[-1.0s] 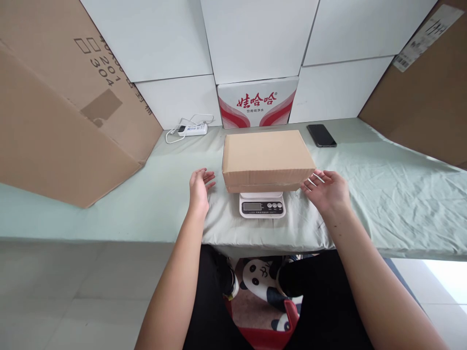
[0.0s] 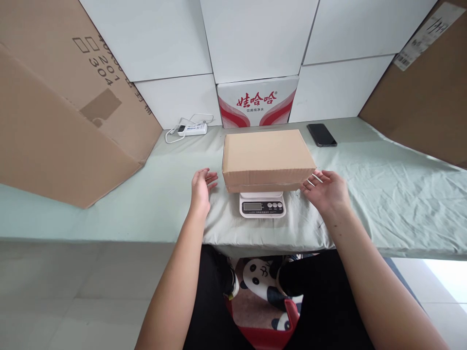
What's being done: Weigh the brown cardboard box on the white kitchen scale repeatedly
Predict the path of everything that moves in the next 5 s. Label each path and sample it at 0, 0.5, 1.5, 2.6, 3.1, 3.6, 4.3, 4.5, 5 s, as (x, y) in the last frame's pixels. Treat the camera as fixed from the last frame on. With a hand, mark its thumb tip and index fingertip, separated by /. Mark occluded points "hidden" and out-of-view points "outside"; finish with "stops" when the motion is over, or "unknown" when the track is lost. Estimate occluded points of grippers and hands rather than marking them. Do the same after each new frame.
small brown cardboard box: (267, 160) (267, 160) (267, 160) (267, 160) (266, 147) (264, 132) (260, 139) stops
left hand: (206, 171)/(209, 171) (207, 171)/(210, 171) (209, 170)/(212, 171) (211, 168)/(217, 166) (215, 156)/(229, 144) (220, 134)/(236, 131) (224, 139)/(235, 136) (213, 140)/(221, 135) (190, 146)/(203, 141)
right hand: (319, 171)/(320, 173) (318, 171)/(320, 174) (315, 172)/(317, 176) (323, 165)/(314, 160) (311, 151)/(300, 137) (296, 129)/(290, 122) (288, 133)/(286, 132) (311, 127)/(306, 126) (334, 130)/(317, 137)

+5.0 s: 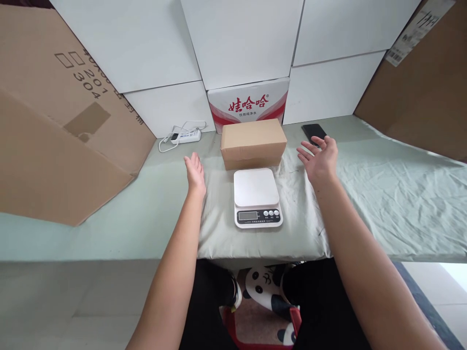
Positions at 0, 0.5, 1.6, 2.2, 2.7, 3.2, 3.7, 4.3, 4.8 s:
small brown cardboard box: (253, 144) (253, 144) (253, 144) (252, 145) (255, 147) (260, 167) stops
left hand: (181, 156)/(195, 149) (184, 155)/(198, 148) (193, 155)/(206, 150) (213, 153)/(223, 147) (206, 168)/(218, 166) (211, 191)/(222, 185) (209, 190)/(219, 182) (183, 184)/(190, 200) (191, 182)/(190, 206)
right hand: (327, 132)/(311, 139) (324, 130)/(307, 140) (312, 135)/(299, 141) (278, 147)/(277, 133) (287, 161)/(301, 134) (293, 183)/(306, 158) (293, 185)/(305, 161) (328, 178)/(326, 187) (314, 182)/(334, 202)

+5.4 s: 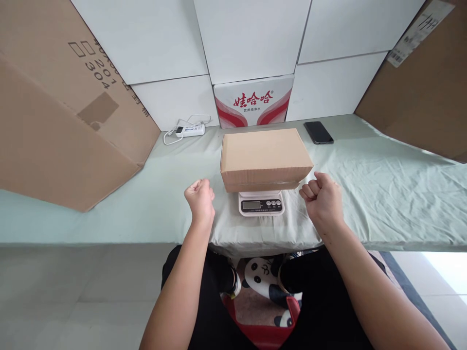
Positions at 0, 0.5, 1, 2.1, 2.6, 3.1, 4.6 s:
small brown cardboard box: (265, 159) (265, 159) (265, 159) (259, 118) (260, 137) stops
left hand: (211, 186)/(194, 196) (207, 179)/(196, 195) (209, 177)/(210, 180) (222, 130)/(225, 118) (229, 140)/(233, 137) (224, 143)/(227, 140) (220, 150)/(224, 145)
right hand: (309, 174)/(329, 192) (322, 172)/(330, 189) (330, 167)/(317, 173) (294, 125)/(296, 109) (285, 135)/(288, 127) (290, 131)/(289, 125) (299, 132)/(294, 129)

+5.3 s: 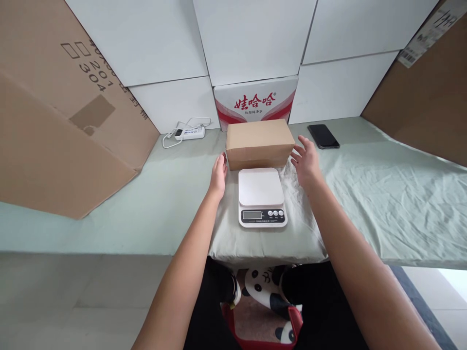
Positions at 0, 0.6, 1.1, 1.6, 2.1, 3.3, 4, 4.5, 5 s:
right hand: (303, 137)/(296, 135) (300, 137)/(293, 135) (297, 138)/(290, 136) (293, 138)/(285, 138) (291, 141)/(285, 138) (299, 137)/(293, 136) (381, 115)/(359, 121) (324, 135)/(314, 135) (318, 138)/(310, 136)

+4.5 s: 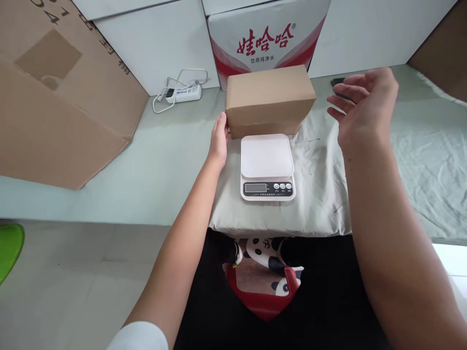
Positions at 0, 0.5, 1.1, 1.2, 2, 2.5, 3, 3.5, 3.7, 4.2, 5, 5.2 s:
small brown cardboard box: (269, 101) (269, 101) (268, 78) (271, 68) (278, 133) stops
left hand: (218, 110)/(231, 108) (220, 111)/(230, 108) (224, 108)/(227, 97) (222, 110)/(223, 96) (228, 160)/(228, 142) (224, 158)/(226, 142) (223, 157)/(224, 142) (219, 154)/(222, 141) (216, 153)/(222, 141) (213, 152)/(219, 141) (220, 154)/(226, 142) (216, 153)/(221, 141)
right hand: (359, 83)/(345, 83) (347, 89)/(335, 89) (304, 90)/(312, 65) (311, 94)/(329, 53) (315, 157)/(335, 123) (314, 158)/(331, 126) (318, 156)/(329, 126) (324, 156)/(333, 130) (327, 156)/(332, 131) (327, 156)/(333, 129) (325, 156)/(324, 131) (328, 155)/(334, 129)

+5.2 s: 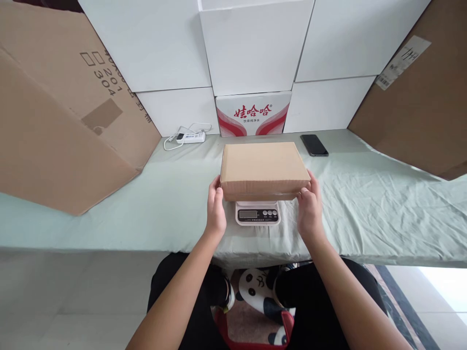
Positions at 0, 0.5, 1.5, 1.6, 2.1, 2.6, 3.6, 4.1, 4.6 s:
small brown cardboard box: (263, 171) (263, 171) (263, 171) (263, 171) (264, 142) (255, 146) (253, 149) stops
left hand: (219, 185)/(222, 175) (218, 185)/(223, 176) (220, 183)/(228, 175) (220, 183)/(228, 174) (218, 152)/(230, 147) (218, 150)/(232, 148) (218, 153)/(230, 151) (215, 153)/(224, 150) (223, 155)/(228, 152)
right hand: (300, 188)/(303, 170) (303, 186)/(304, 169) (300, 187)/(302, 165) (300, 188)/(303, 164) (293, 154)/(304, 133) (279, 152)/(283, 140) (275, 156)/(279, 142) (281, 156)/(278, 143) (278, 156)/(276, 144)

